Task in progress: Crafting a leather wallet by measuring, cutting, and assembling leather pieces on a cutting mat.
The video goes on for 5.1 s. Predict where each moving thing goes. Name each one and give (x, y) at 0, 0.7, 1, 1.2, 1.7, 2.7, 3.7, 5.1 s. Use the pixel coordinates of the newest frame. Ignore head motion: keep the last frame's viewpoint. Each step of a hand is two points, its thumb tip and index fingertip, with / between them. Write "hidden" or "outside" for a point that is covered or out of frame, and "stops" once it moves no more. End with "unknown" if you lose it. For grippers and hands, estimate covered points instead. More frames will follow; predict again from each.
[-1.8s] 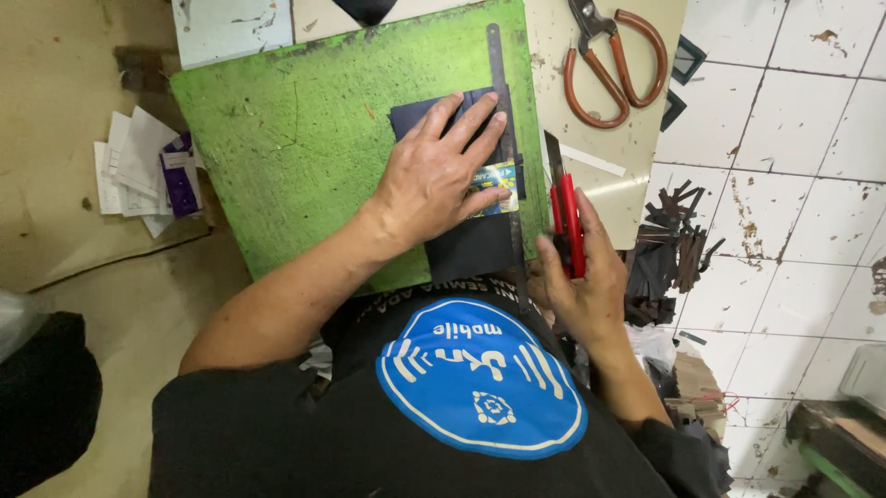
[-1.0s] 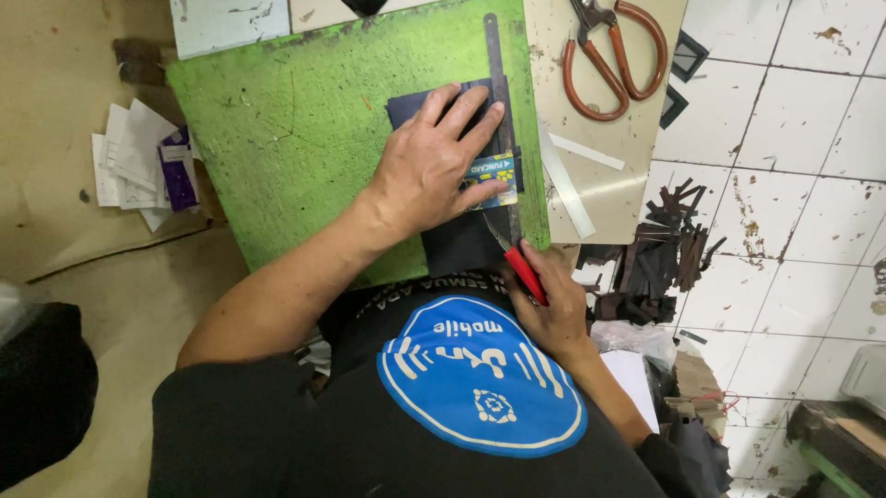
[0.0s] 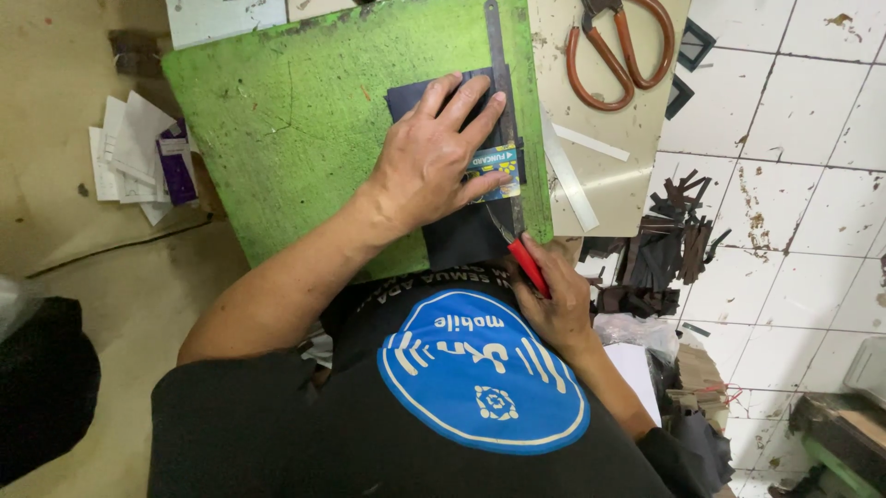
red utility knife: (523, 260) (522, 263) (522, 262) (524, 261) (523, 264) (523, 263) (524, 264) (574, 168)
right hand: (517, 280)/(526, 237) (515, 277)/(526, 237) (515, 275)/(526, 237) (515, 274)/(526, 236) (515, 277)/(526, 237) (515, 277)/(525, 236) (517, 279)/(526, 238) (562, 203)/(592, 145)

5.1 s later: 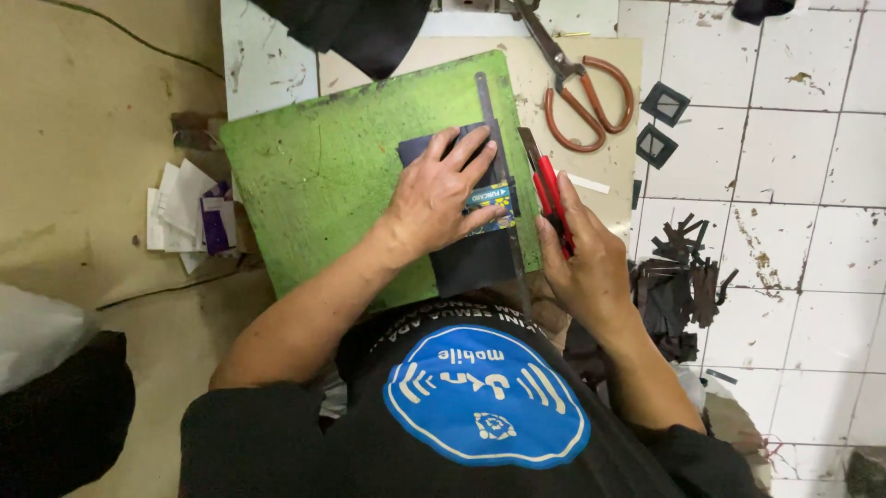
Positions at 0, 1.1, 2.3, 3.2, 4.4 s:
red utility knife: (547, 191) (532, 265) (544, 273) (539, 249) (475, 126)
left hand: (500, 210)/(495, 146) (500, 209)/(493, 145) (503, 211)/(500, 144) (510, 197)/(498, 129) outside
right hand: (541, 221)/(559, 170) (534, 305)/(545, 259) (543, 315)/(548, 263) (542, 293)/(551, 244) (490, 167)/(496, 120)

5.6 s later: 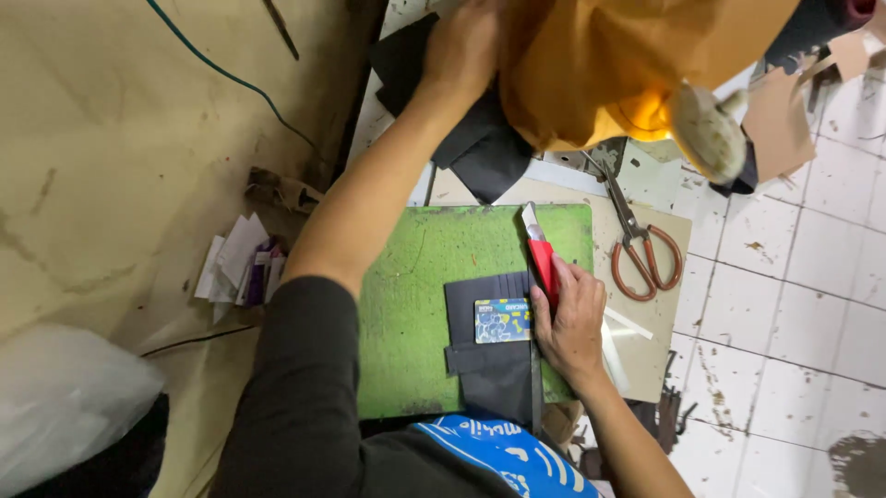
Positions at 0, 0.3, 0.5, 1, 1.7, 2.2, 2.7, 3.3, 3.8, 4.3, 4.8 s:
red utility knife: (543, 260) (548, 269) (548, 277) (594, 219) stops
printed wallet design sheet: hidden (419, 35) (397, 89) (521, 383) (545, 384) (484, 326) (452, 305) (457, 237) (462, 232) (448, 223) (485, 227)
left hand: (489, 24)/outside (401, 72)/(395, 64) (356, 131)/(350, 119) (476, 384)/(481, 387) (489, 391)/(512, 382) (451, 228)/(460, 210) (433, 264)/(449, 235) (451, 223)/(444, 173) (450, 216)/(441, 165) (452, 217)/(445, 171) (490, 215)/(480, 173)
right hand: (532, 289)/(555, 253) (541, 294)/(563, 261) (543, 297)/(563, 269) (467, 430)/(588, 366) (614, 380)/(607, 350) (583, 377)/(571, 371) (571, 367)/(560, 364) (573, 322)/(552, 313) (579, 324)/(562, 300) (664, 321)/(658, 291) outside

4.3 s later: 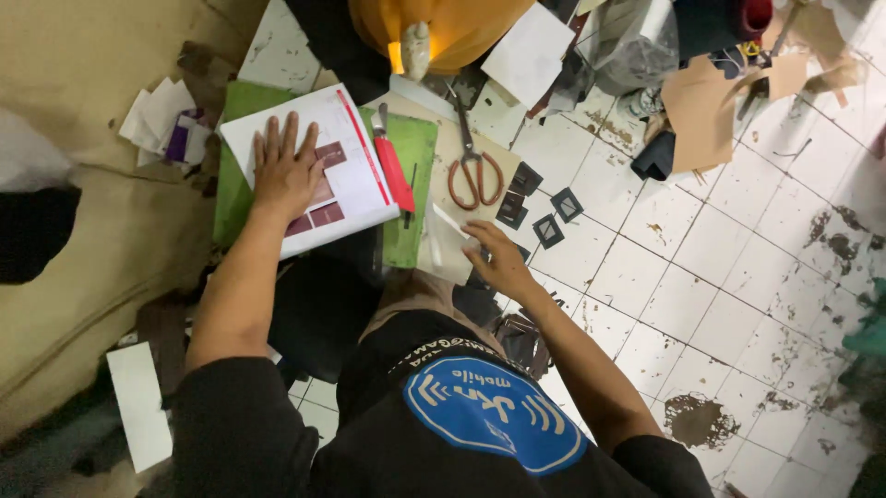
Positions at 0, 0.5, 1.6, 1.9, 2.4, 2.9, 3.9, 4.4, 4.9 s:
printed wallet design sheet: (318, 169) (351, 176) (307, 283) (321, 273) (358, 252) (351, 179) (379, 199) (372, 178) (377, 169)
stack of black leather pieces: hidden hidden outside outside outside outside (345, 165) (372, 175) (383, 181)
left hand: (322, 164)/(316, 127) (357, 168)/(349, 134) (339, 260)/(328, 250) (349, 251)/(335, 241) (356, 250)/(334, 247) (395, 186)/(364, 167) (395, 203)/(391, 196) (392, 204)/(348, 174) (386, 199)/(382, 188)
right hand: (465, 250)/(460, 227) (637, 77)/(637, 73) outside outside outside (795, 21)/(781, 0) (382, 173)/(373, 180) (392, 187)/(390, 188) (404, 193)/(397, 189)

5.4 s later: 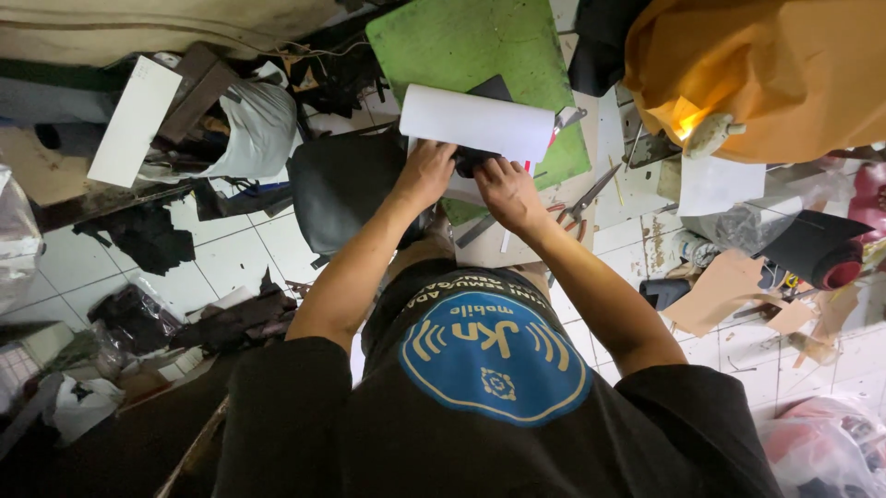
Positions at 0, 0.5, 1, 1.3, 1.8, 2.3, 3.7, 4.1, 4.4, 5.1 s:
printed wallet design sheet: (476, 133) (480, 127) (470, 140) (467, 140) (464, 148) (466, 135) (485, 140) (499, 137) (486, 145) (491, 135)
stack of black leather pieces: (472, 160) (463, 165) (468, 163) (467, 166) (462, 173) (483, 109) (491, 158) (491, 165) (478, 168) (490, 158)
left hand: (449, 158)/(459, 133) (460, 162)/(451, 147) (457, 173)/(455, 159) (454, 174)/(452, 155) (449, 178)/(438, 154) (450, 156)/(432, 93) (445, 139)/(438, 112) (460, 134)/(481, 86) (446, 163)/(450, 139) (467, 192)/(460, 164)
right hand: (482, 173)/(478, 172) (479, 162)/(482, 150) (466, 165)/(466, 133) (467, 170)/(464, 132) (456, 157)/(475, 146) (505, 117)/(495, 109) (475, 201)/(468, 179) (484, 199)/(467, 177) (493, 177)/(488, 169) (516, 148)/(502, 140)

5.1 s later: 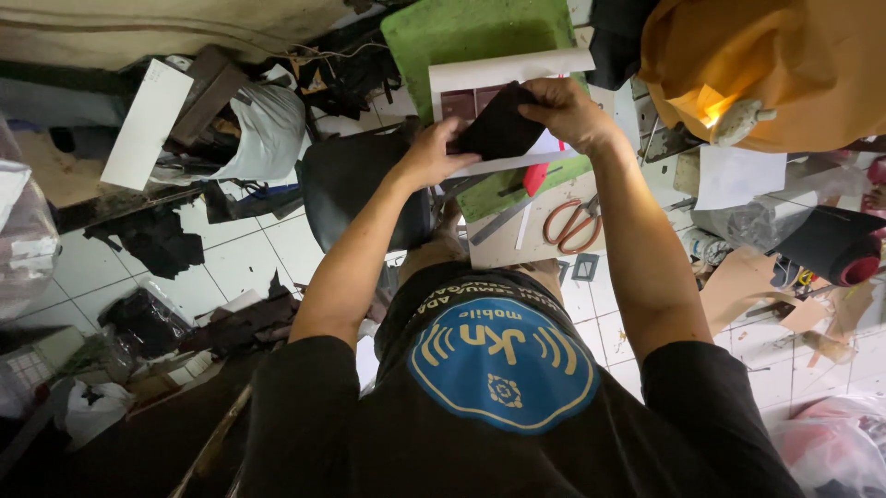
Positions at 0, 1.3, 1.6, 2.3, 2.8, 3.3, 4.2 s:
printed wallet design sheet: (501, 100) (504, 118) (499, 115) (504, 100) (500, 106) (496, 106) (492, 107)
stack of black leather pieces: (500, 125) (478, 146) (479, 144) (494, 142) (491, 137) (492, 138) (482, 137)
left hand: (476, 162)/(468, 132) (472, 179)/(470, 171) (469, 179)/(468, 151) (471, 124)/(465, 117) (477, 161)/(482, 149) (474, 154)/(479, 142) (466, 156)/(471, 145)
right hand: (527, 113)/(512, 105) (493, 154)/(483, 151) (490, 159)/(480, 154) (524, 121)/(521, 106) (505, 158)/(504, 147) (490, 159)/(503, 157) (490, 155)/(486, 137)

